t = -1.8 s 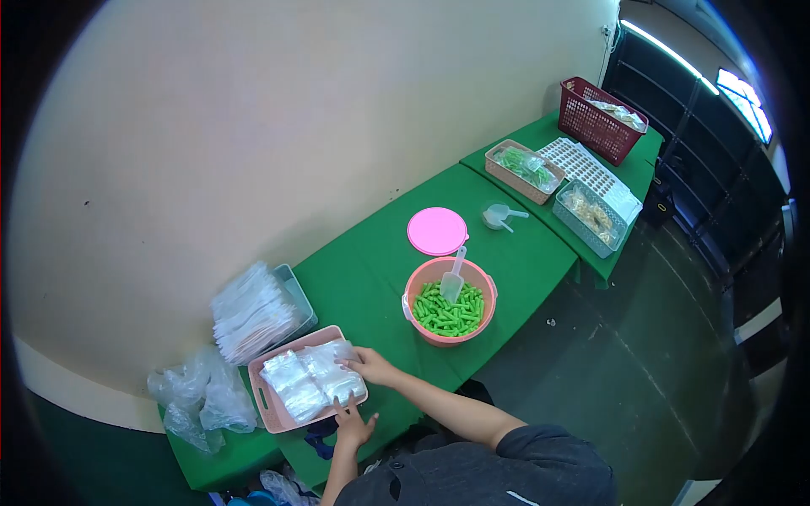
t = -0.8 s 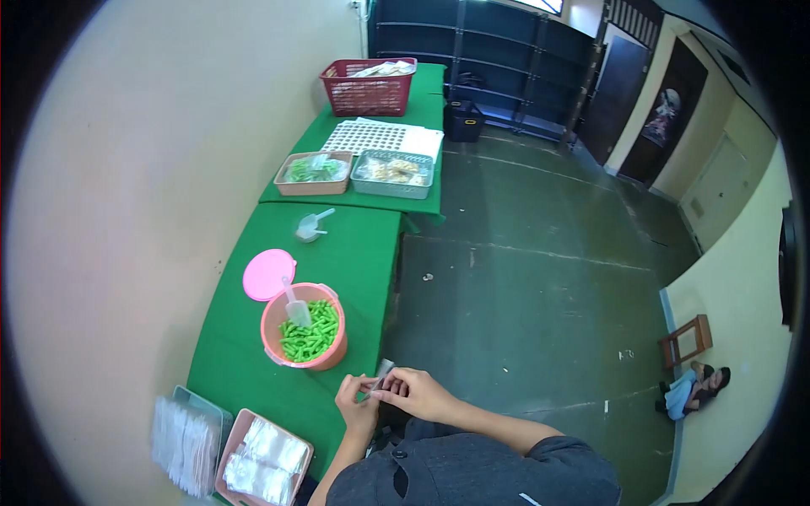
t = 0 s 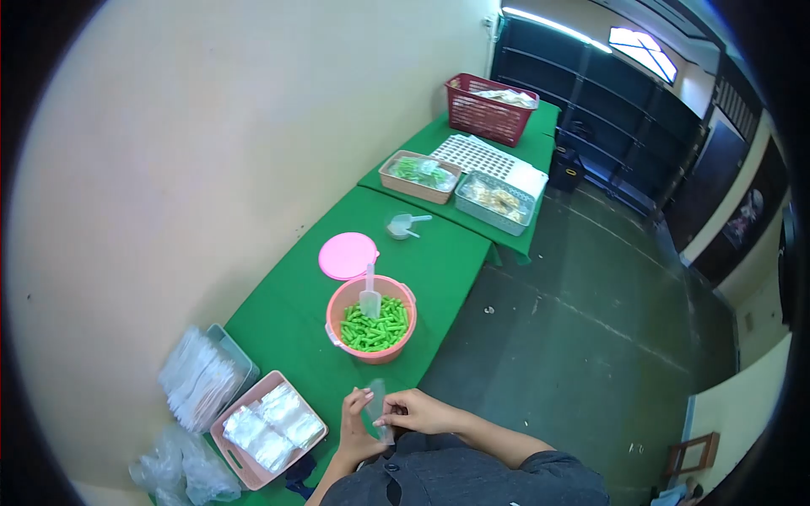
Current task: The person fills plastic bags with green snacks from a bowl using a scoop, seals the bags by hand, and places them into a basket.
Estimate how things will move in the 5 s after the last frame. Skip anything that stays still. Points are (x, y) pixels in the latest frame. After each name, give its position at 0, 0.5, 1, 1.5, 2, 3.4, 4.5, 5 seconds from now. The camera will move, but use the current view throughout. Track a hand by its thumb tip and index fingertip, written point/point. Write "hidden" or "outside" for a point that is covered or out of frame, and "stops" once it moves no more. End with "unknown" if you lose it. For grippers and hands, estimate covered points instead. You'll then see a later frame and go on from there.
clear plastic zip bag: (378, 407) (357, 406) (364, 410) (365, 396) (374, 436) (332, 426) (287, 432) (336, 386)
left hand: (392, 426)/(372, 394) (385, 419)/(356, 387) (377, 423)/(344, 385) (356, 415)/(360, 422) (360, 429)/(367, 428) (348, 426)/(336, 413) (287, 421)/(269, 419) (345, 369)/(321, 368)
right hand: (379, 422)/(391, 421) (357, 415)/(374, 412) (368, 395)/(373, 402) (370, 429)/(374, 425) (368, 440)/(372, 437) (352, 420)/(356, 408) (355, 322)/(352, 321) (387, 295)/(381, 293)

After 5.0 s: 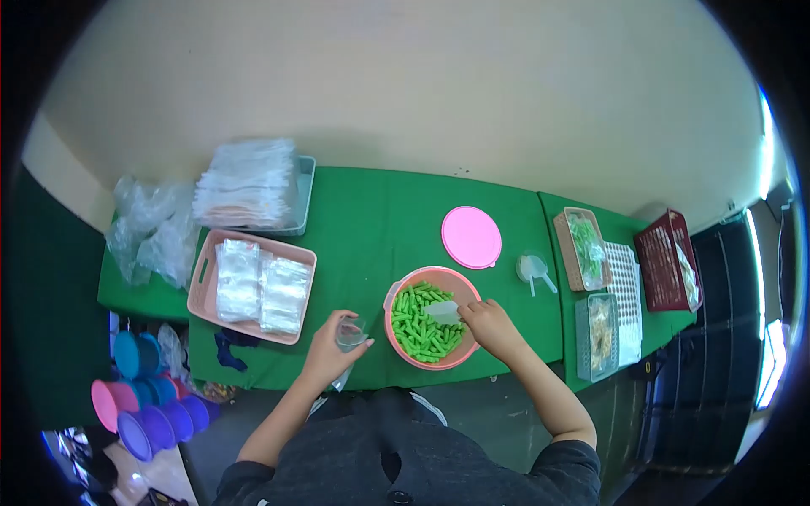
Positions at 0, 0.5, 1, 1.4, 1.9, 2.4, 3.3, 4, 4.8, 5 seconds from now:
clear plastic zip bag: (347, 347) (382, 355) (380, 351) (390, 350) (353, 357) (355, 362) (376, 354) (447, 345) (384, 348) (354, 357)
translucent plastic scoop: (445, 311) (445, 303) (443, 322) (437, 335) (437, 319) (431, 339) (454, 339) (494, 336) (431, 304) (412, 304)
pink bucket of green snacks: (433, 318) (432, 317) (431, 315) (432, 319) (410, 328) (400, 330) stops
left hand: (370, 345)/(354, 319) (407, 354)/(383, 328) (405, 349)/(383, 324) (418, 352)/(396, 322) (379, 357)/(359, 325) (381, 361)/(354, 315) (431, 355)/(432, 314) (469, 353)/(456, 308) (403, 340)/(346, 294) (375, 346)/(312, 308)
right hand: (468, 325)/(467, 318) (457, 312)/(463, 309) (450, 323)/(458, 320) (437, 331)/(441, 330) (458, 317)/(458, 315) (451, 328)/(452, 328) (472, 334)/(471, 310) (514, 339)/(515, 316) (452, 295)/(444, 287) (425, 298)/(419, 292)

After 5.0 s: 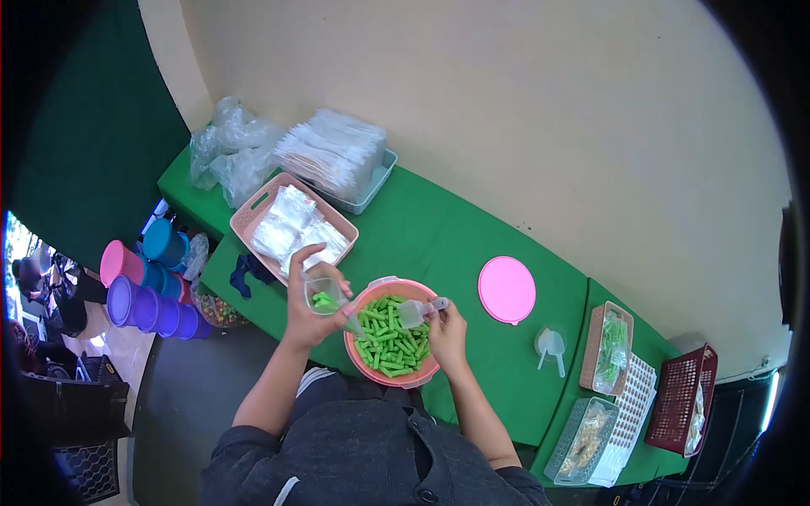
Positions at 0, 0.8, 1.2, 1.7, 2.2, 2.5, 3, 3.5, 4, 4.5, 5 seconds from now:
clear plastic zip bag: (332, 304) (321, 312) (317, 319) (324, 320) (324, 315) (319, 314) (370, 344) (359, 350) (397, 355) (408, 367) (413, 385)
translucent plastic scoop: (418, 311) (393, 344) (392, 343) (385, 349) (382, 342) (393, 331) (437, 338) (445, 323) (433, 331) (423, 338) (415, 343)
left hand: (355, 305)/(321, 245) (352, 315)/(321, 260) (350, 322)/(322, 274) (354, 320)/(331, 277) (352, 318)/(330, 276) (350, 317)/(326, 275) (389, 353)/(389, 297) (394, 355)/(367, 288) (392, 339)/(384, 290) (400, 340)/(404, 331) (409, 355)/(414, 348)
right hand: (432, 309)/(429, 302) (406, 331)/(399, 325) (407, 329)/(402, 325) (399, 337)/(392, 332) (416, 331)/(405, 326) (429, 325)/(419, 322) (488, 338)/(482, 320) (472, 336)/(478, 320) (426, 339)/(433, 316) (429, 347)/(427, 342) (435, 362)/(431, 356)

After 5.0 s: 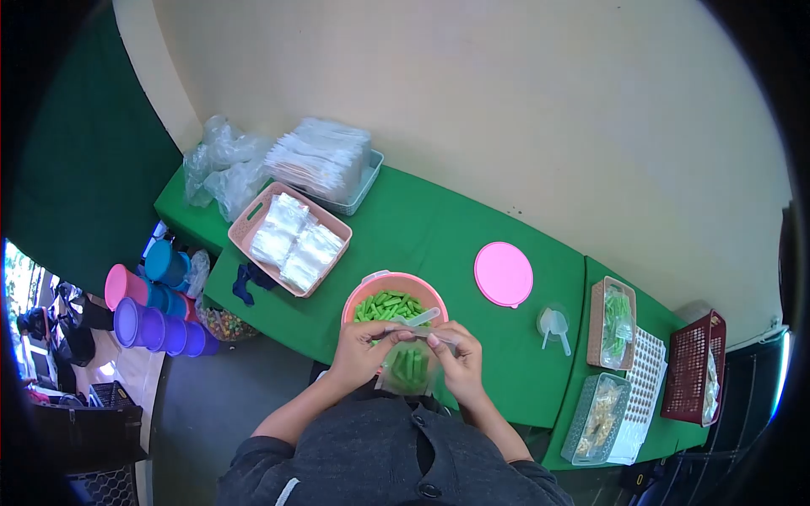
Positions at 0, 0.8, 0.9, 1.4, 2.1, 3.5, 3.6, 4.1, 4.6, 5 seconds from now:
clear plastic zip bag: (409, 361) (617, 344) stops
clear plastic zip bag: hidden (314, 253) (315, 251) (311, 224) (406, 309) (410, 316) (412, 320) (398, 344) (310, 290) (336, 302)
translucent plastic scoop: (415, 321) (415, 321) (415, 321) (415, 321) hidden hidden hidden hidden (396, 332) (398, 287)
left hand: (405, 336)/(409, 329) (305, 273)/(293, 253) (308, 274)/(293, 254) (292, 253)/(294, 250) (406, 309)/(402, 291) (416, 343)/(419, 320) (417, 340)/(416, 317) (416, 358)/(398, 329) (326, 287)/(298, 271) (351, 306)/(333, 284)
right hand: (430, 340)/(426, 336) (613, 348)/(608, 346) (599, 346)/(593, 345) (550, 324)/(550, 319) (428, 319)/(429, 305) (429, 335)/(437, 330) (433, 333)/(440, 318) (428, 306)/(414, 309) (406, 325)/(409, 314) (414, 304)/(414, 291)

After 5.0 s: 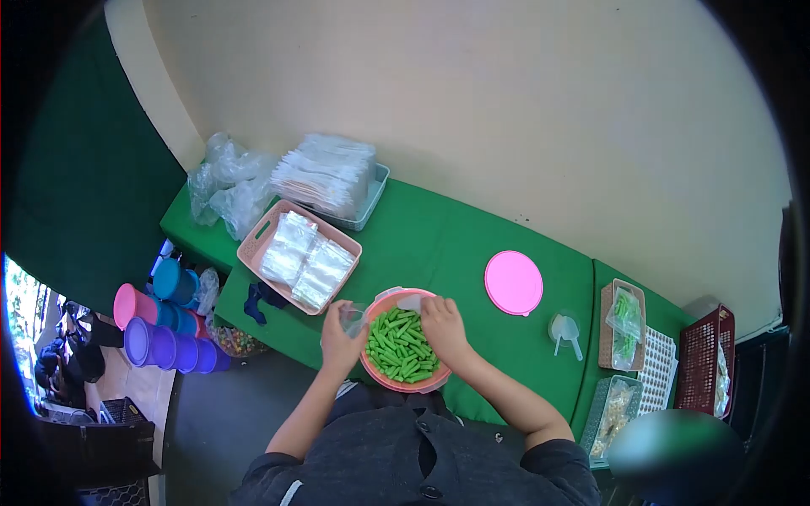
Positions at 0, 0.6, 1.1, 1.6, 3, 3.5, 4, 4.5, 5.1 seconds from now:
clear plastic zip bag: (351, 321) (353, 324) (356, 323) (358, 323) (356, 329) (360, 335) (400, 336) (348, 313) (360, 324)
translucent plastic scoop: (411, 304) (422, 320) (427, 341) (424, 353) (429, 334) (428, 335) (436, 327) (437, 315) (411, 334)
left hand: (365, 325)/(347, 303) (370, 323)/(353, 305) (374, 325)/(358, 305) (374, 325)/(359, 305) (398, 350)/(408, 318) (408, 356)/(415, 321) (430, 351)/(418, 312) (371, 309)/(347, 290) (379, 322)/(366, 303)
right hand: (427, 320)/(427, 307) (435, 324)/(435, 321) (439, 346)/(441, 345) (427, 359)/(437, 357) (457, 330)/(458, 330) (455, 332)/(457, 329) (458, 328)/(452, 303) (456, 308)/(449, 302) (430, 347)/(431, 341)

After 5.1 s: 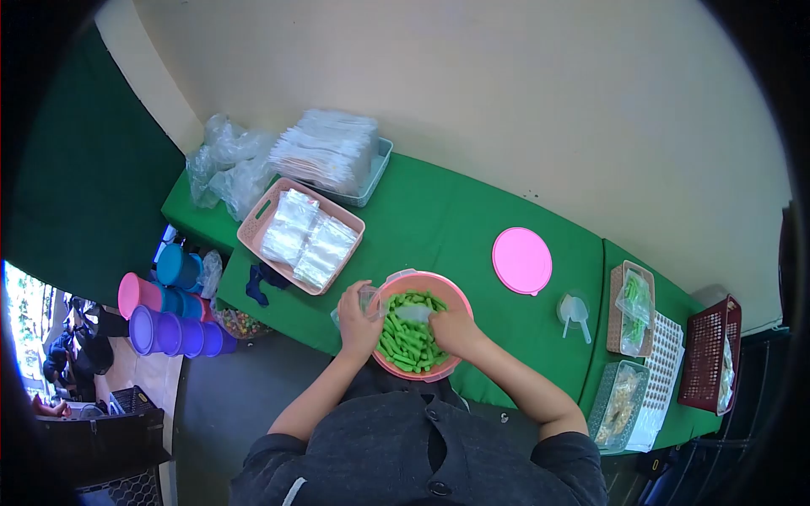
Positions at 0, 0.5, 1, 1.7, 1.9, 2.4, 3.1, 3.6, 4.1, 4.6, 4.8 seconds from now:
clear plastic zip bag: (362, 305) (364, 305) (364, 304) (345, 313) (361, 319) (379, 321) (357, 318) (377, 308) (418, 338) (421, 343) (424, 346)
translucent plastic scoop: (416, 314) (417, 331) (406, 335) (439, 317) (437, 314) (439, 304) (441, 303) (429, 328) stops
left hand: (382, 303)/(368, 283) (380, 304)/(367, 283) (380, 304)/(368, 284) (392, 317)/(390, 289) (413, 333)/(416, 299) (420, 334)/(414, 294) (407, 323)/(407, 287) (359, 298)/(358, 262) (406, 317)/(421, 293) (417, 324)/(425, 316) (420, 325)/(428, 316)
right hand: (435, 328)/(437, 321) (423, 333)/(438, 340) (412, 336)/(426, 345) (463, 312)/(469, 315) (463, 314)/(466, 311) (478, 293)/(470, 276) (496, 292)/(480, 282) (463, 312)/(463, 297) (440, 322)/(442, 324) (433, 327)/(434, 319) (436, 328)/(436, 325)

